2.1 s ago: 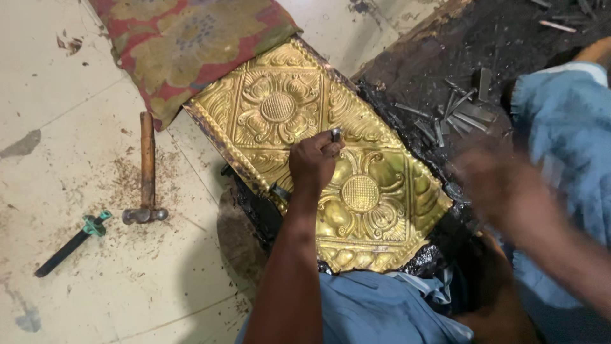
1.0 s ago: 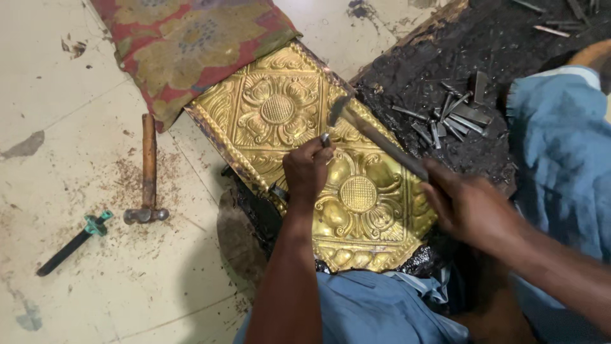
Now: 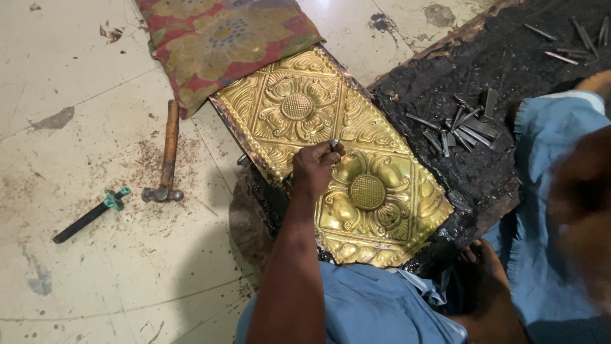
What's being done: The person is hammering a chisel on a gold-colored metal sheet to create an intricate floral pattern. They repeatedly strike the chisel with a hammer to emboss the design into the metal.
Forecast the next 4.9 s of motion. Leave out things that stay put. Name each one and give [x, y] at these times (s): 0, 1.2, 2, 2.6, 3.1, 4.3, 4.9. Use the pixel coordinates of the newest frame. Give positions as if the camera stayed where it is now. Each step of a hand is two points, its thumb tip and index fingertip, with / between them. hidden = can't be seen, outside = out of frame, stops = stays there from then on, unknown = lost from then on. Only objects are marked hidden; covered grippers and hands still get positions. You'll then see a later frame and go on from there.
cross-peen hammer with long dark handle: hidden [402, 154] [406, 147] [394, 156] [390, 150] [519, 71] [570, 65]
small narrow steel chisel: [334, 147] [331, 159] [330, 152] [329, 155] [331, 152] [327, 154] [325, 150]
left hand: [335, 153]/[341, 146] [336, 156]/[336, 147] [335, 160]/[335, 150] [335, 156]/[334, 154] [337, 155]/[336, 149] [335, 157]/[330, 159] [334, 154]/[330, 166]
right hand: [464, 197]/[464, 160] [447, 199]/[443, 163] [451, 204]/[445, 170] [438, 185]/[438, 165] [434, 195]/[431, 170] [510, 146]/[516, 88] [505, 143]/[501, 111]

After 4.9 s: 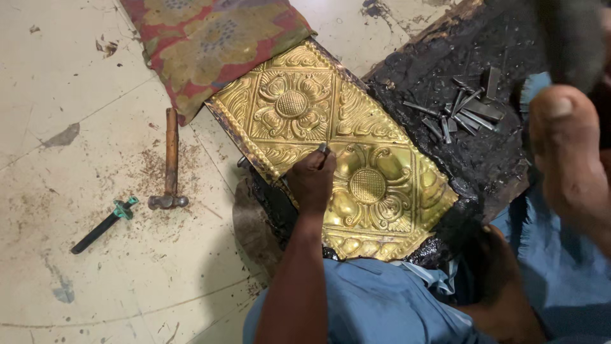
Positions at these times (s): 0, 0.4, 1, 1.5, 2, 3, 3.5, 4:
cross-peen hammer with long dark handle: [573, 43] [398, 106] [442, 211] [447, 238] [497, 144] [590, 141] [425, 164] [457, 165]
small narrow steel chisel: [322, 151] [327, 149] [305, 129] [343, 132] [360, 134] [364, 136] [362, 135] [356, 103]
left hand: [331, 154]/[328, 167] [334, 152]/[328, 154] [312, 130]/[314, 131] [346, 136]/[346, 129] [361, 140]/[362, 135] [362, 136]/[360, 136] [358, 134]/[361, 139] [357, 109]/[359, 113]
right hand: [506, 133]/[499, 99] [440, 172]/[436, 133] [478, 257]/[470, 252] [470, 269]/[460, 259] [511, 209]/[511, 183] [492, 188]/[490, 175] [466, 197]/[471, 187] [466, 219]/[463, 202]

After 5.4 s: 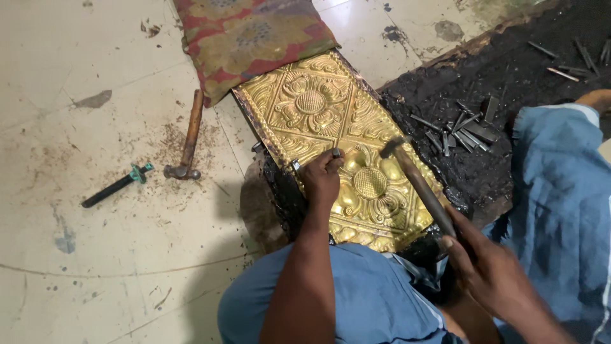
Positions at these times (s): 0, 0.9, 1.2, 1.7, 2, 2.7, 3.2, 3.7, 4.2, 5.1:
cross-peen hammer with long dark handle: [424, 190] [550, 122] [402, 147] [469, 167] [430, 171] [425, 190] [437, 177] [473, 184] [426, 190] [410, 196]
small narrow steel chisel: [335, 155] [338, 160] [340, 150] [341, 165] [326, 145] [345, 153] [352, 153] [356, 163] [360, 165] [358, 168]
left hand: [340, 162]/[339, 154] [340, 162]/[341, 154] [342, 161]/[340, 153] [341, 163]/[341, 157] [339, 155]/[332, 147] [347, 157]/[349, 156] [349, 153]/[351, 152] [356, 156]/[353, 165] [358, 161]/[358, 163] [350, 168]/[357, 166]
right hand: [445, 244]/[450, 211] [505, 193]/[502, 171] [438, 209]/[437, 176] [453, 209]/[462, 179] [439, 231]/[448, 202] [439, 241]/[442, 213] [436, 226]/[439, 205] [443, 233]/[451, 206] [435, 236]/[442, 214] [426, 237]/[432, 212]

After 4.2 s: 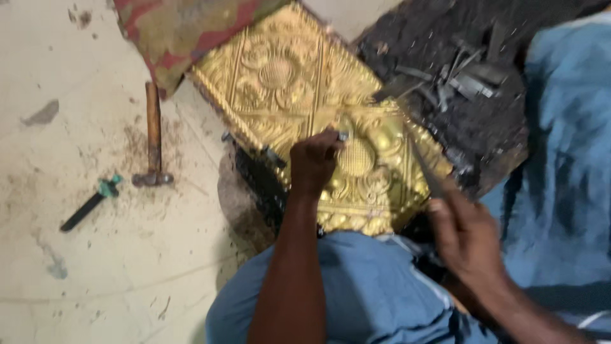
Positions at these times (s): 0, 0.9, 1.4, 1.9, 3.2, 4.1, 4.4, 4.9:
cross-peen hammer with long dark handle: [420, 158] [402, 169] [506, 157] [426, 167] [409, 132] [514, 172] [497, 200] [503, 186]
small narrow steel chisel: [341, 139] [340, 141] [272, 129] [313, 113] [344, 121] [356, 124] [351, 115] [343, 99]
left hand: [337, 135]/[338, 136] [331, 142]/[339, 139] [277, 120]/[278, 116] [322, 113]/[319, 105] [344, 115]/[341, 119] [357, 120]/[357, 111] [444, 130]/[447, 123] [357, 105]/[348, 96]
right hand: [434, 211]/[440, 183] [424, 213]/[429, 183] [463, 210]/[477, 187] [439, 211]/[447, 186] [434, 178]/[437, 138] [520, 212]/[507, 197] [503, 218]/[492, 214] [500, 214]/[491, 204]

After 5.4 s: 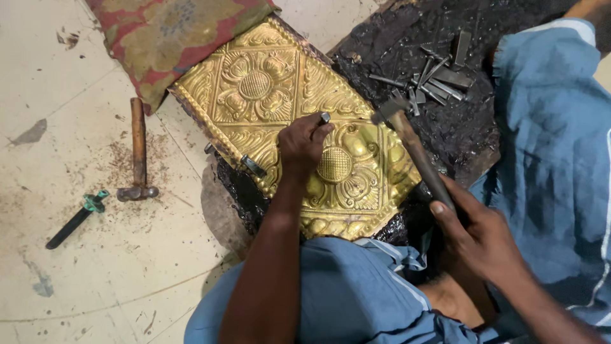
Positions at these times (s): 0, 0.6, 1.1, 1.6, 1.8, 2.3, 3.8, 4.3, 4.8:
cross-peen hammer with long dark handle: [421, 160] [387, 146] [469, 146] [406, 151] [392, 179] [440, 178] [430, 235] stops
small narrow steel chisel: [324, 120] [325, 129] [328, 130] [332, 138] [333, 144] [337, 135] [262, 125] [259, 129] [256, 133]
wide flat steel chisel: [462, 48] [462, 48] [462, 48] [462, 48] [462, 48] [462, 48] [462, 48] [471, 62] [415, 123]
left hand: [329, 125]/[322, 117] [324, 129]/[324, 124] [323, 130]/[331, 126] [324, 131]/[330, 131] [331, 136]/[331, 135] [325, 142]/[327, 141] [266, 128]/[258, 128] [267, 123]/[267, 124] [251, 120]/[246, 103]
right hand: [437, 212]/[440, 178] [410, 187]/[414, 146] [435, 188]/[441, 152] [425, 197]/[432, 163] [425, 204]/[434, 176] [427, 205]/[436, 178] [454, 249]/[451, 235] [459, 80]/[479, 80] [439, 139]/[449, 126]

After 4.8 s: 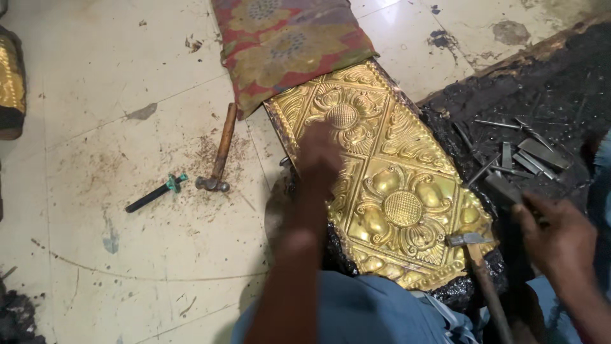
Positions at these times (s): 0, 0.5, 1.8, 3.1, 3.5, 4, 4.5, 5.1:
ball-peen hammer with brown wooden handle: [222, 153] [210, 150] [513, 250] [562, 268] [548, 240] outside [440, 174] [580, 120]
wide flat steel chisel: [504, 190] [503, 198] [440, 281] [385, 149] [396, 146] [393, 153] [385, 155] [387, 165]
left hand: [330, 141]/[330, 124] [216, 175]/[206, 171] [413, 265]/[412, 260] [386, 157]/[388, 144] [404, 153]/[402, 149] [394, 162]/[396, 148] [386, 162]/[387, 149] [377, 173]/[385, 150]
right hand: [516, 210]/[530, 199] [492, 223]/[512, 200] [490, 237]/[484, 226] [531, 281]/[559, 266] [533, 250]/[543, 229] [490, 180]/[493, 177] [458, 178]/[468, 176] [505, 167]/[518, 146]

